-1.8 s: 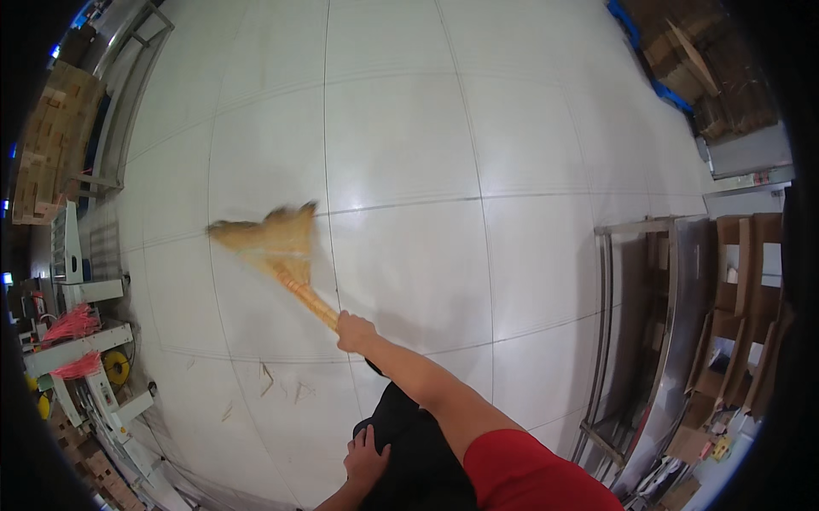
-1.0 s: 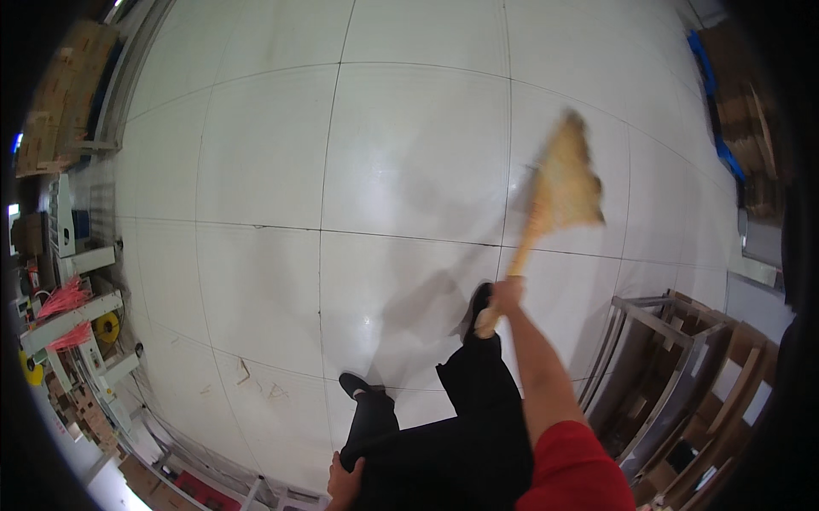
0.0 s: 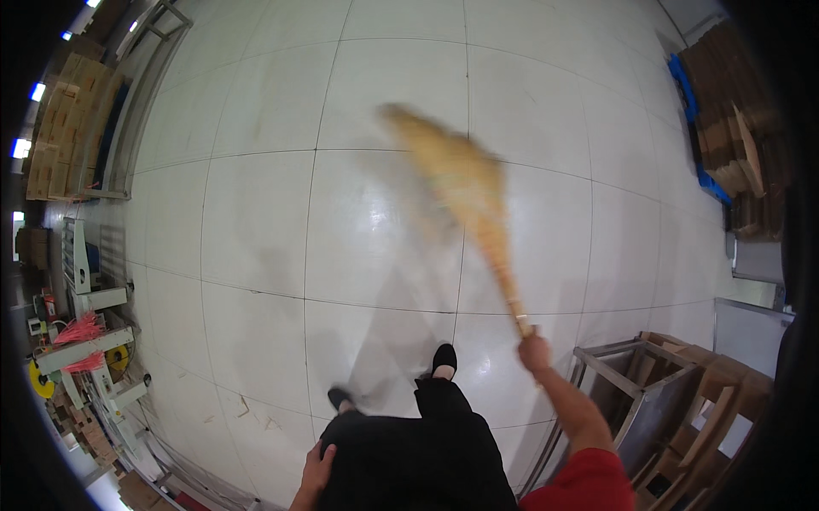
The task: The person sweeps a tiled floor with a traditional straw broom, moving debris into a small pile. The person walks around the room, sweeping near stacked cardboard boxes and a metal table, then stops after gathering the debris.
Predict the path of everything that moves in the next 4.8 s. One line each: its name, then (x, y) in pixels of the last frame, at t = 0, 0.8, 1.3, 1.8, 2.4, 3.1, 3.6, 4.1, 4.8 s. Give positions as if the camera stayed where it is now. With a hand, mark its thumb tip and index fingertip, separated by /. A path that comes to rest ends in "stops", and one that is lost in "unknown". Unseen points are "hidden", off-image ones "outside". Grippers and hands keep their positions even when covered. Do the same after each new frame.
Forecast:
straw broom: (486, 225) (296, 235) (303, 202) (583, 168) (238, 254) (324, 146) (616, 161) (413, 80) (212, 184)
left hand: (337, 448)/(320, 442) (369, 400)/(345, 375) (356, 367)/(336, 345) (390, 335)/(362, 317) (362, 351)/(339, 341) (374, 343)/(350, 331) (371, 271)/(338, 262) (341, 242)/(320, 234) (316, 188)/(300, 193)
right hand: (521, 344)/(528, 331) (333, 311)/(338, 298) (392, 269)/(392, 262) (549, 229)/(555, 227) (290, 283)/(290, 276) (417, 201)/(415, 193) (594, 206)/(595, 208) (419, 143)/(427, 136) (271, 195)/(268, 190)

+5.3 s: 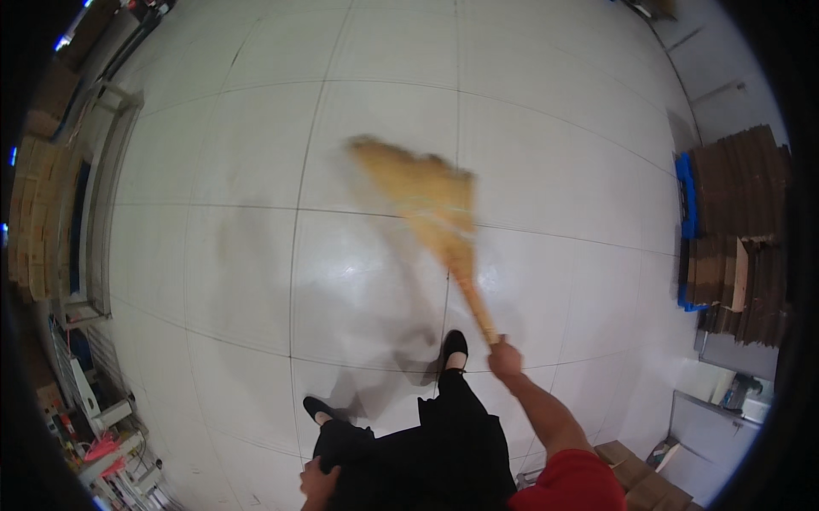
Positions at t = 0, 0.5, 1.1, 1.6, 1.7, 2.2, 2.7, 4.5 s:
straw broom: (450, 243) (551, 265) (204, 341) (180, 322) (204, 270) (586, 196) (496, 161) (391, 117)
left hand: (339, 470)/(316, 459) (332, 462)/(307, 448) (291, 458)/(278, 445) (290, 448)/(279, 436) (296, 445)/(283, 435) (335, 420)/(306, 412) (321, 408)/(288, 396) (272, 413)/(260, 415)
right hand: (492, 353)/(497, 341) (512, 315)/(517, 314) (254, 382)/(254, 371) (255, 352)/(251, 339) (288, 324)/(287, 308) (554, 258)/(560, 258) (458, 228)/(464, 228) (386, 191)/(389, 182)

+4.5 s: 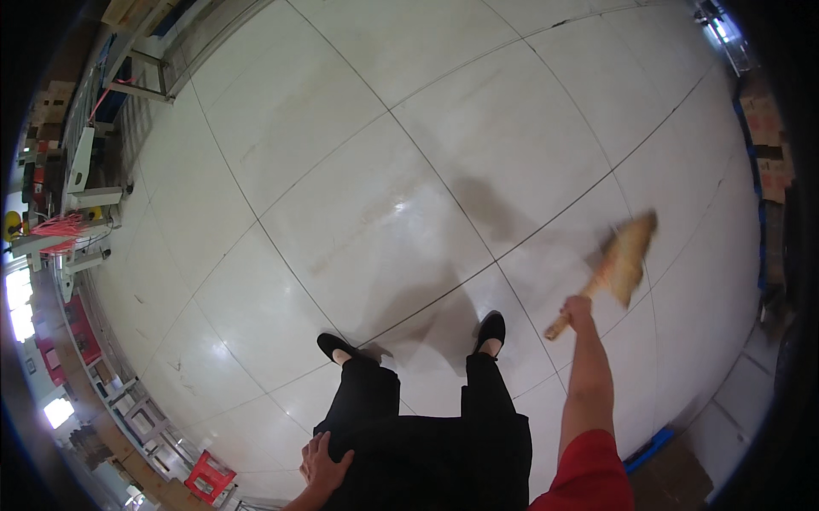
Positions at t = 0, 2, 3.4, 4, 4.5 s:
straw broom: (612, 271) (547, 129) (509, 63) (195, 105) (569, 31)
left hand: (351, 459)/(324, 440) (300, 335)/(289, 326) (272, 238)/(266, 224) (249, 208)/(245, 197) (273, 141)/(259, 150)
right hand: (550, 311)/(558, 306) (475, 200)/(492, 195) (481, 121)/(494, 117) (251, 134)/(252, 123) (541, 87)/(547, 88)

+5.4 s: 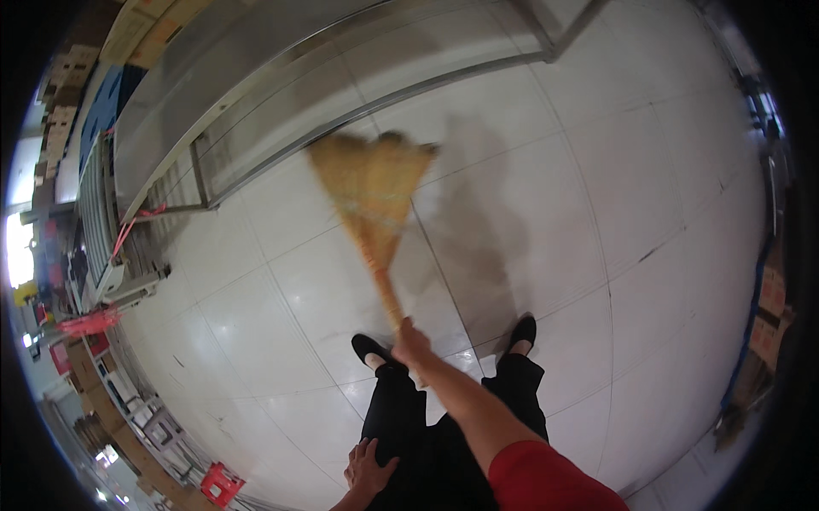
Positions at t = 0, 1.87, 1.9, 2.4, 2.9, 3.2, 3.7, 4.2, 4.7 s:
straw broom: (376, 235) (398, 168) (425, 145) (438, 63) (262, 147) (262, 165) (421, 48) (305, 70) (248, 140)
left hand: (399, 460)/(373, 441) (445, 361)/(431, 338) (443, 362)/(428, 338) (418, 335)/(406, 313) (421, 301)/(406, 287) (408, 297)/(392, 282) (338, 355)/(322, 326) (338, 356)/(319, 337) (340, 340)/(316, 314)
right hand: (400, 343)/(408, 327) (522, 295)/(521, 272) (540, 293)/(540, 269) (464, 101)/(470, 104) (307, 181)/(310, 170) (335, 181)/(331, 165) (438, 83)/(442, 83) (328, 105)/(332, 99) (302, 139)/(298, 127)

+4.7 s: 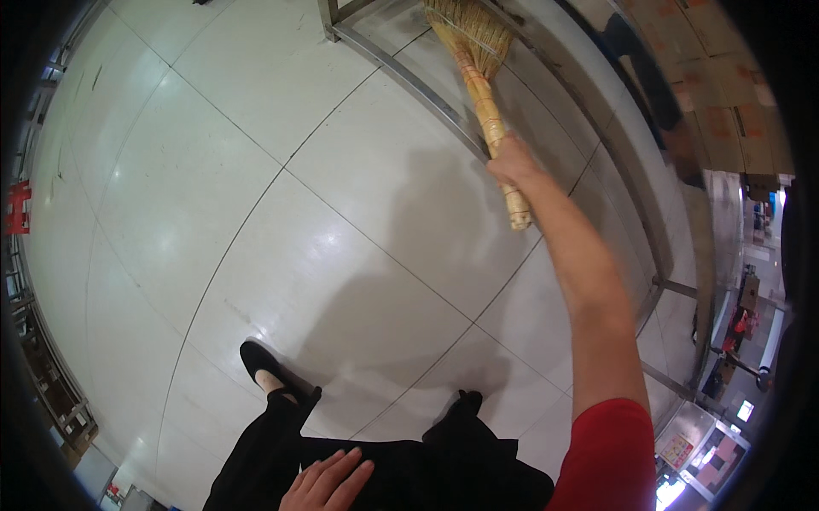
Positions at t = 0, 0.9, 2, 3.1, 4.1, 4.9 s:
straw broom: (475, 72) (500, 161) (533, 312) (422, 292) (45, 183) (303, 380)
left hand: outside/(367, 462) (428, 468)/(416, 433) (425, 469)/(409, 435) (167, 476)/(158, 452) (89, 431)/(86, 405) (79, 422)/(72, 396)
right hand: (505, 168)/(513, 149) (589, 389)/(593, 358) (427, 379)/(441, 378) outside/(429, 497) (40, 269)/(52, 259) (273, 482)/(283, 486)

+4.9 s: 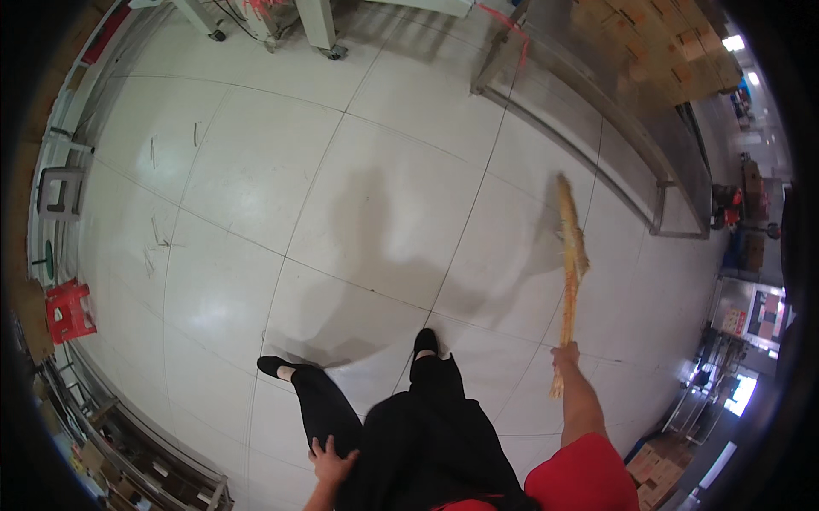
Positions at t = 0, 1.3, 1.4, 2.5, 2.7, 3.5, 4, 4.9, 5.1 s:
straw broom: (572, 266) (448, 310) (443, 331) (327, 325) (405, 382) (142, 269) (318, 297) (356, 228) (346, 201)
left hand: (359, 448)/(332, 429) (283, 436)/(272, 416) (277, 436)/(268, 417) (241, 450)/(229, 427) (238, 460)/(224, 436) (193, 433)/(190, 411) (197, 411)/(184, 384) (281, 425)/(260, 390) (287, 402)/(270, 367)
right hand: (567, 352)/(572, 350) (438, 420)/(445, 412) (410, 411)/(413, 412) (346, 426)/(355, 415) (385, 458)/(393, 453) (165, 339)/(171, 329) (310, 403)/(325, 395) (333, 320)/(345, 311) (358, 321)/(370, 306)

